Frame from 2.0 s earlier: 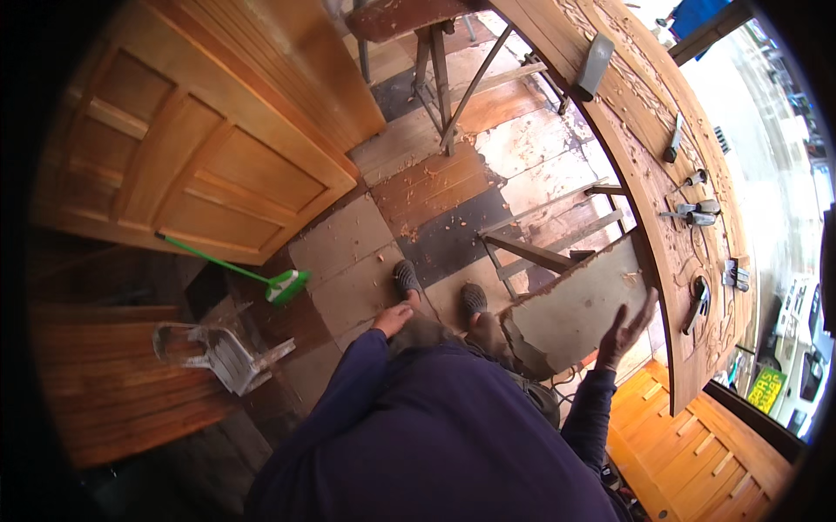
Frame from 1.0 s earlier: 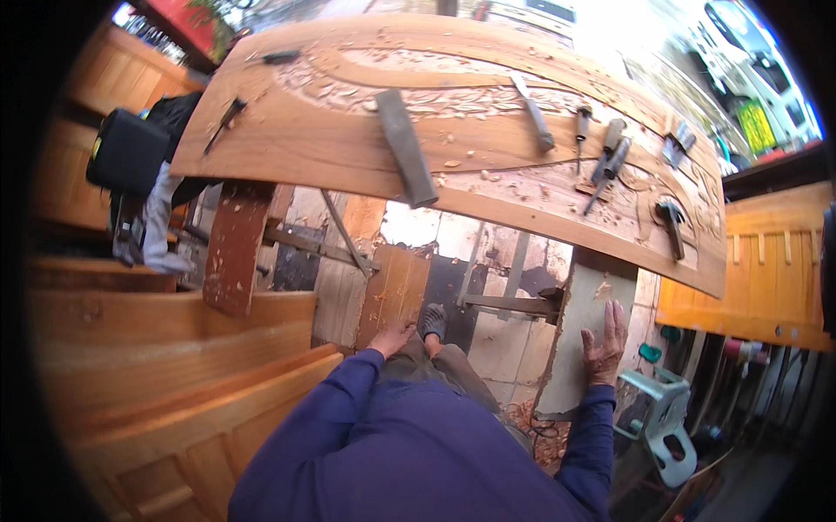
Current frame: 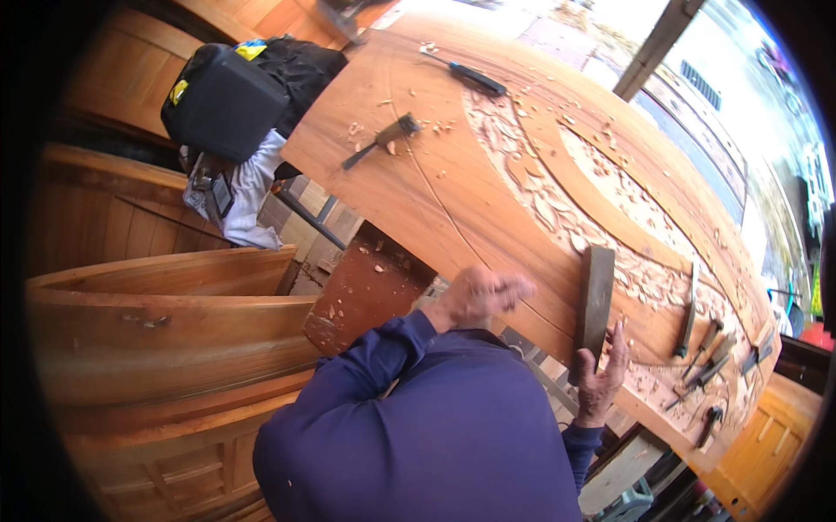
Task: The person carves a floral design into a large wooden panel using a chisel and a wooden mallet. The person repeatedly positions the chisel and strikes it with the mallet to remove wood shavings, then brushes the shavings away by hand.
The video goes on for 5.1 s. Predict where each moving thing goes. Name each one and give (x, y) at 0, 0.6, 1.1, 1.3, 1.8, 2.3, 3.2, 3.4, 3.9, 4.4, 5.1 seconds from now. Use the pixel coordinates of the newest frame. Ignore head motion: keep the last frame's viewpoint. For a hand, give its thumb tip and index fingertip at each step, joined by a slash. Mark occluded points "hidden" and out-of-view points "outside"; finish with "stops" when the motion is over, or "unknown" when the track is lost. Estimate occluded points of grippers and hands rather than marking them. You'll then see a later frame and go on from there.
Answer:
dark wooden block mallet: (594, 309) (604, 312) (603, 314) (602, 316) (607, 322) (626, 334) (652, 305) (655, 305) (621, 259) (641, 267) (655, 268)
wide gouge chisel with dark worn handle: (383, 140) (389, 141) (395, 141) (398, 144) (554, 230) (549, 227) (573, 207) (572, 206) (570, 204) (571, 200) (571, 193)
left hand: (522, 295)/(528, 291) (411, 134)/(394, 121) (417, 137)/(403, 122) (417, 144)/(406, 127) (580, 276)/(592, 240) (570, 254)/(567, 244) (595, 249)/(600, 220) (594, 246)/(600, 218) (591, 242)/(602, 216) (592, 236)/(600, 212) (593, 228)/(602, 201)
right hand: (580, 350)/(619, 325) (599, 342)/(632, 337) (598, 344)/(632, 342) (596, 346)/(632, 342) (593, 357)/(628, 344) (583, 354)/(599, 351) (605, 319)/(629, 316) (605, 306)/(631, 309) (573, 278)/(606, 273) (594, 279)/(618, 278) (606, 279)/(628, 278)

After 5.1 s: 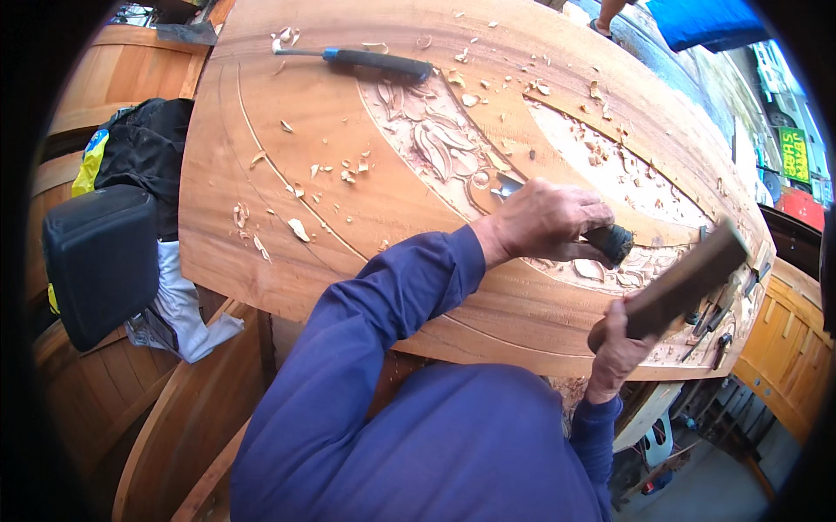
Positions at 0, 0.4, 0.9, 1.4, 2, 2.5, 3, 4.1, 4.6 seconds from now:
dark wooden block mallet: (673, 287) (687, 301) (648, 238) (660, 220) (664, 288) (660, 281) (650, 264) (629, 291) (634, 315)
wide gouge chisel with dark worn handle: (563, 215) (564, 213) (566, 206) (566, 206) (479, 198) (342, 206) (522, 296) (544, 243) (546, 240)
left hand: (599, 259)/(607, 222) (599, 257)/(606, 216) (602, 243)/(606, 203) (608, 230)/(613, 198) (526, 191)/(535, 153) (370, 176)/(349, 144) (556, 310)/(557, 305) (583, 257)/(580, 255) (583, 260)/(582, 256)
right hand: (616, 303)/(640, 292) (627, 305)/(646, 298) (599, 284)/(640, 259) (595, 281)/(645, 245) (605, 311)/(641, 298) (599, 307)/(640, 292) (589, 311)/(619, 291) (563, 329)/(605, 310) (559, 329)/(592, 316)

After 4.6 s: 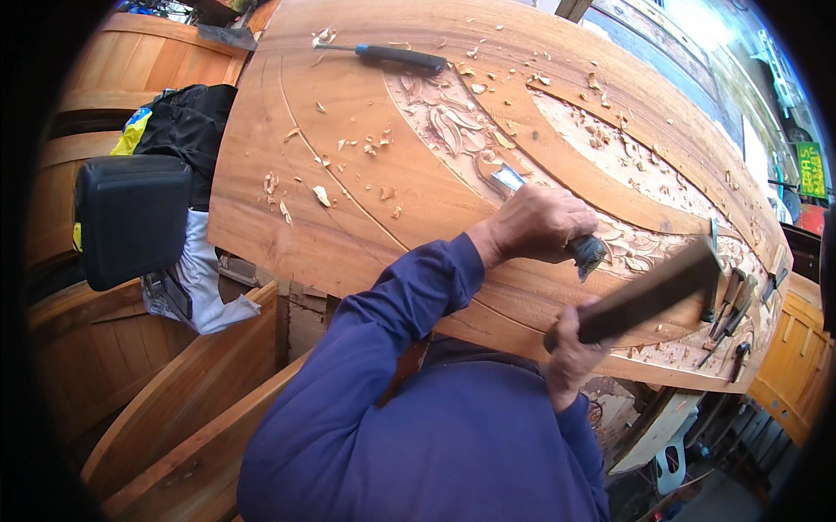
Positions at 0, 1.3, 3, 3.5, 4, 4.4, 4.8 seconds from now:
dark wooden block mallet: (641, 295) (619, 353) (595, 329) (626, 319) (609, 273) (624, 306) (594, 301)
wide gouge chisel with dark worn handle: (547, 215) (530, 222) (525, 247) (539, 222) (535, 219) (534, 220) (528, 214)
left hand: (585, 235)/(583, 229) (571, 251)/(559, 240) (563, 272)/(548, 268) (580, 249)/(566, 242) (576, 239)/(572, 231) (572, 251)/(560, 239) (571, 249)/(554, 238)
right hand: (565, 309)/(598, 297) (567, 310)/(601, 289) (594, 333)/(597, 303) (571, 326)/(627, 308) (587, 298)/(613, 286) (567, 306)/(626, 274) (568, 307)/(598, 280)

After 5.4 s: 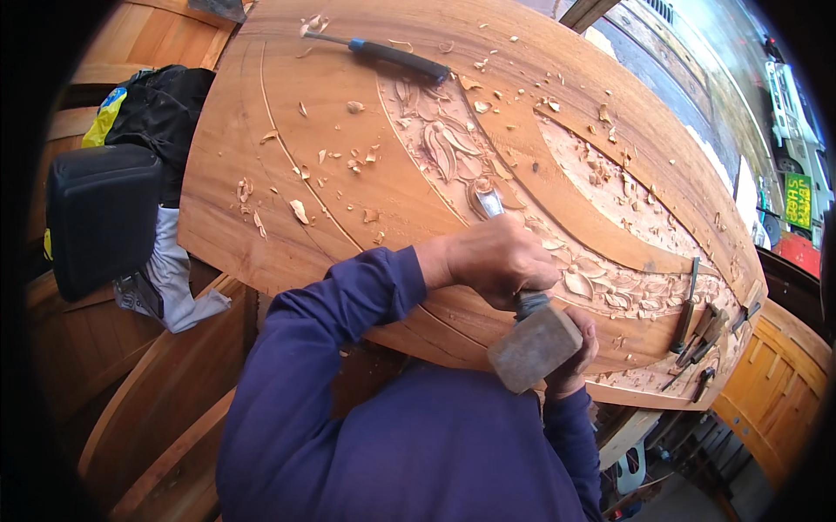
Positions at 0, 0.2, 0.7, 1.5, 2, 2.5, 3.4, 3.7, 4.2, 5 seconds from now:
dark wooden block mallet: (538, 348) (508, 363) (589, 345) (668, 322) (635, 277) (681, 309) (674, 245) (655, 221) (648, 306) (649, 304)
wide gouge chisel with dark worn handle: (511, 254) (503, 257) (502, 268) (562, 227) (557, 233) (561, 228) (565, 209) (563, 204) (459, 213) (451, 176)
left hand: (540, 297)/(522, 279) (526, 304)/(508, 282) (549, 304)/(531, 280) (603, 282)/(609, 237) (592, 287)/(606, 244) (595, 279)/(608, 233) (603, 247)/(607, 201) (602, 240)/(606, 196) (508, 214)/(522, 156) (491, 168)/(508, 119)
right hand: (537, 331)/(582, 309) (533, 331)/(568, 325) (545, 342)/(575, 328) (591, 333)/(622, 318) (577, 316)/(610, 298) (593, 316)/(633, 294) (608, 283)/(638, 262) (603, 281)/(630, 259) (598, 333)/(621, 319) (601, 328)/(625, 310)

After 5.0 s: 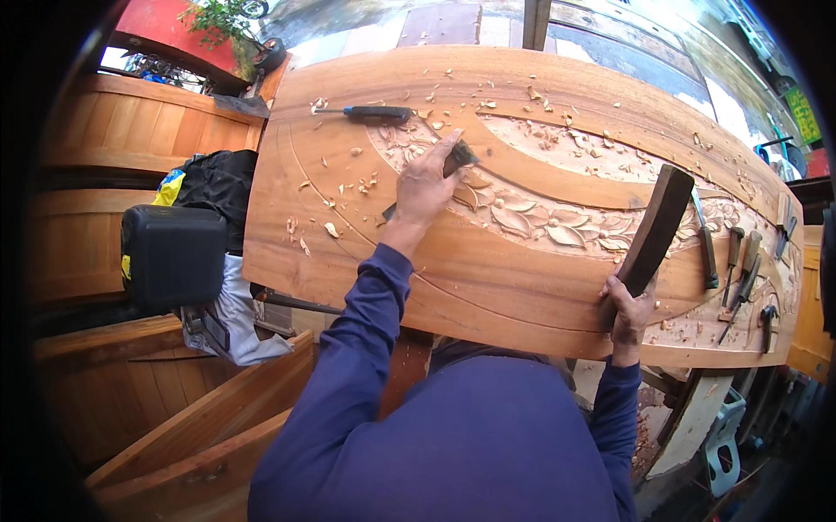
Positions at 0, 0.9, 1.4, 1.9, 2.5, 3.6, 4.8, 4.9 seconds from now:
dark wooden block mallet: (650, 239) (661, 243) (675, 273) (673, 233) (653, 169) (635, 154) (654, 189) (648, 200)
wide gouge chisel with dark worn handle: (431, 180) (449, 265) (558, 195) (547, 164) (545, 164) (545, 165) (542, 182) (544, 183)
left hand: (462, 167)/(454, 125) (496, 265)/(477, 229) (608, 212)/(609, 153) (593, 161)/(578, 116) (583, 157)/(573, 120) (579, 159)/(566, 127) (579, 190)/(580, 151) (578, 193)/(580, 154)
right hand: (611, 278)/(631, 255) (617, 275)/(636, 257) (637, 303)/(654, 283) (636, 272)/(654, 250) (629, 203)/(643, 188) (614, 200)/(631, 168) (616, 226)/(645, 206) (601, 236)/(632, 210)

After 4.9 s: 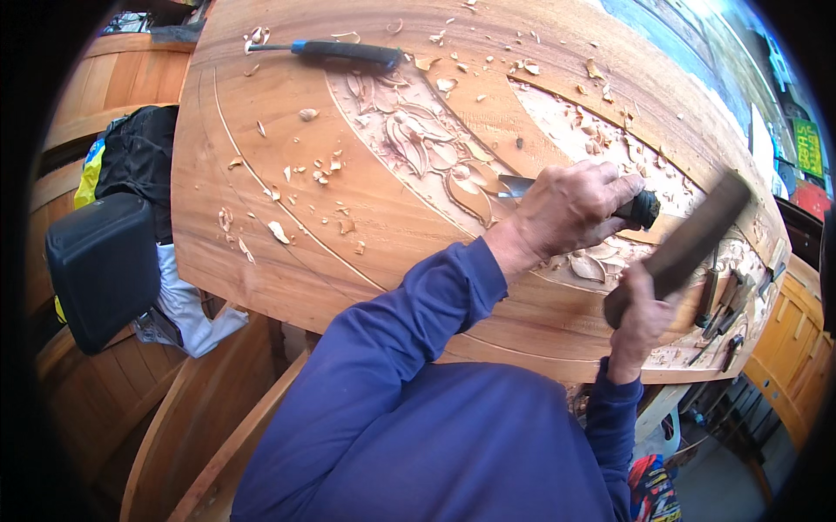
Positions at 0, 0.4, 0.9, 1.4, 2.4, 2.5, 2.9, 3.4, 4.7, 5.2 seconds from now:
dark wooden block mallet: (683, 247) (653, 253) (660, 278) (639, 274) (652, 285) (665, 286) (684, 291) (684, 257) (661, 269) (665, 298)
wide gouge chisel with dark worn handle: (580, 198) (572, 211) (565, 217) (561, 223) (567, 245) (585, 218) (583, 198) (581, 196) (569, 207) (566, 213)
left hand: (618, 224)/(638, 181) (615, 246)/(635, 206) (602, 257)/(627, 219) (595, 264)/(623, 230) (612, 276)/(640, 227) (631, 248)/(651, 200) (630, 226)/(647, 177) (625, 223)/(649, 175) (612, 244)/(635, 202) (607, 252)/(631, 217)
right hand: (623, 269)/(660, 244) (609, 288)/(655, 268) (597, 301)/(642, 280) (581, 305)/(631, 285) (593, 315)/(635, 293) (613, 313)/(651, 295) (637, 312)/(675, 294) (637, 282)/(668, 261) (610, 297)/(655, 278) (603, 306)/(649, 292)

